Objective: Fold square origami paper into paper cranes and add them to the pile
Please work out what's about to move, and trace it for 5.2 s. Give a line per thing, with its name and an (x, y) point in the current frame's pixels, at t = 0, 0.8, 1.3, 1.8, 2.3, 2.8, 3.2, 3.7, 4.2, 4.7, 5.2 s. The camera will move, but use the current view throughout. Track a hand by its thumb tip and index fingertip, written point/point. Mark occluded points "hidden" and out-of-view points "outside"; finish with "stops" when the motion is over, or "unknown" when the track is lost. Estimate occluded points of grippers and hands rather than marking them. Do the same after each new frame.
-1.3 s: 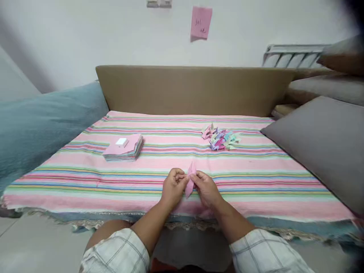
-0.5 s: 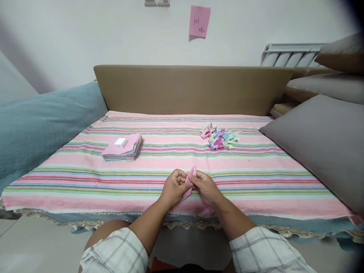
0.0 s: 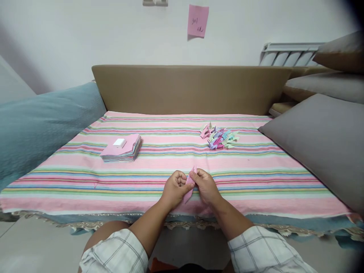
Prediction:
pink origami paper: (191, 183) (191, 184) (191, 182) (188, 173) (188, 174) (188, 174) (188, 177) (188, 179) (189, 186) stops
left hand: (195, 184)/(185, 181) (196, 188)/(191, 188) (195, 191)/(190, 194) (194, 210)/(196, 187) (193, 213)/(195, 188) (193, 215)/(194, 188) (192, 215)/(195, 189) (190, 214)/(195, 189) (183, 191)/(191, 184) (188, 186)/(190, 185) (189, 181)/(186, 184)
right hand: (191, 173)/(192, 179) (189, 175)/(191, 179) (188, 172)/(191, 176) (184, 178)/(185, 164) (189, 184)/(184, 182) (189, 183)/(184, 176) (190, 176)/(185, 170) (195, 184)/(189, 181) (194, 188)/(189, 185) (193, 181)/(190, 183) (192, 181)/(191, 182)

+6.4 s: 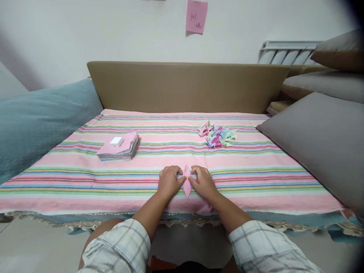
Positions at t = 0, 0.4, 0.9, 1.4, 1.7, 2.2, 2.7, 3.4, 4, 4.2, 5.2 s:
right hand: (190, 177)/(190, 173) (190, 177)/(188, 175) (191, 176)/(189, 170) (189, 171)/(189, 174) (189, 171)/(191, 175) (189, 172)/(191, 175) (191, 173)/(191, 169) (190, 177)/(189, 172) (190, 176)/(189, 168) (190, 175)/(189, 165) (189, 175)/(188, 180)

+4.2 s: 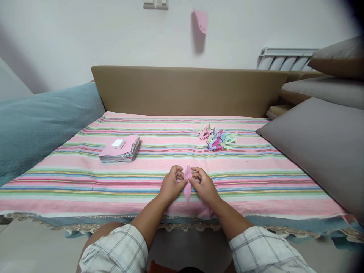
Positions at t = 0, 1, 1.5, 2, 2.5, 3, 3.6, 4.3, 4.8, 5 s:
pink origami paper: (188, 184) (190, 187) (192, 185) (190, 183) (191, 183) (191, 175) (187, 187) (187, 190) (186, 183) (185, 181)
left hand: (188, 180)/(183, 171) (190, 180)/(185, 181) (196, 188)/(188, 182) (195, 188)/(187, 181) (190, 180)/(184, 178) (190, 182)/(188, 182) (185, 180)/(179, 179) (182, 192)/(187, 188) unknown
right hand: (191, 178)/(190, 168) (190, 178)/(189, 183) (192, 175)/(193, 181) (192, 174)/(193, 179) (195, 170)/(196, 176) (200, 170)/(195, 169) (189, 178)/(192, 175) (195, 191)/(188, 191) (189, 189)/(188, 189) (188, 186)/(189, 188)

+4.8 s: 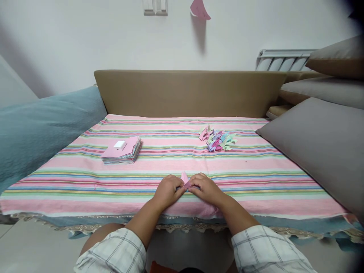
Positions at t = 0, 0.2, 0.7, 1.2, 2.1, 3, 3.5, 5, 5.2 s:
right hand: (189, 189)/(188, 189) (188, 186)/(189, 189) (189, 183)/(189, 188) (189, 183)/(190, 187) (190, 185)/(190, 188) (189, 183)/(190, 187) (189, 183)/(191, 187) (188, 183)/(187, 181) (189, 183)/(187, 180)

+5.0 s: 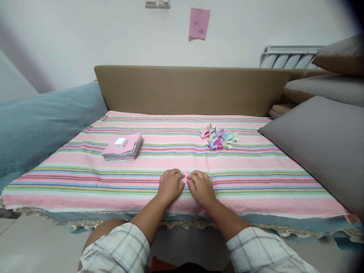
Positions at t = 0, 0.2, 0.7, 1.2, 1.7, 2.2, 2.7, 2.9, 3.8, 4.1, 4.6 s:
left hand: (183, 184)/(185, 176) (183, 184)/(184, 175) (184, 183)/(184, 176) (187, 177)/(181, 172) (188, 179)/(182, 174) (192, 184)/(187, 181) (190, 183)/(191, 178) (190, 182)/(189, 178) (190, 180)/(185, 178) (188, 179)/(184, 179) (187, 179)/(181, 177)
right hand: (189, 181)/(188, 179) (190, 181)/(188, 177) (191, 181)/(188, 175) (189, 179)/(189, 175) (188, 181)/(187, 177) (190, 177)/(191, 181) (193, 174)/(193, 178) (193, 174)/(193, 178) (189, 181)/(191, 179) (189, 180)/(190, 178) (190, 178)/(190, 176)

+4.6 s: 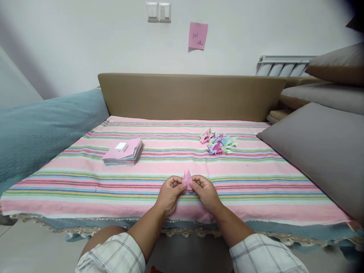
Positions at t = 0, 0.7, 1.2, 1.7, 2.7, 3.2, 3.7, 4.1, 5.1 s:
pink origami paper: (187, 180) (190, 182) (190, 187) (189, 188) (188, 190) (191, 185) (191, 184) (186, 182) (185, 183)
left hand: (187, 184)/(181, 182) (190, 187)/(187, 182) (187, 185)/(186, 185) (188, 184)/(187, 183) (186, 182)/(183, 186) (193, 190)/(187, 188) (193, 191)/(186, 193) (190, 186)/(188, 184) (188, 188)/(188, 185)
right hand: (190, 183)/(190, 181) (188, 184)/(188, 180) (189, 186)/(189, 188) (188, 187)/(187, 188) (185, 190)/(186, 191) (189, 184)/(190, 185) (189, 185)/(190, 186) (191, 181)/(192, 176) (190, 185)/(187, 186)

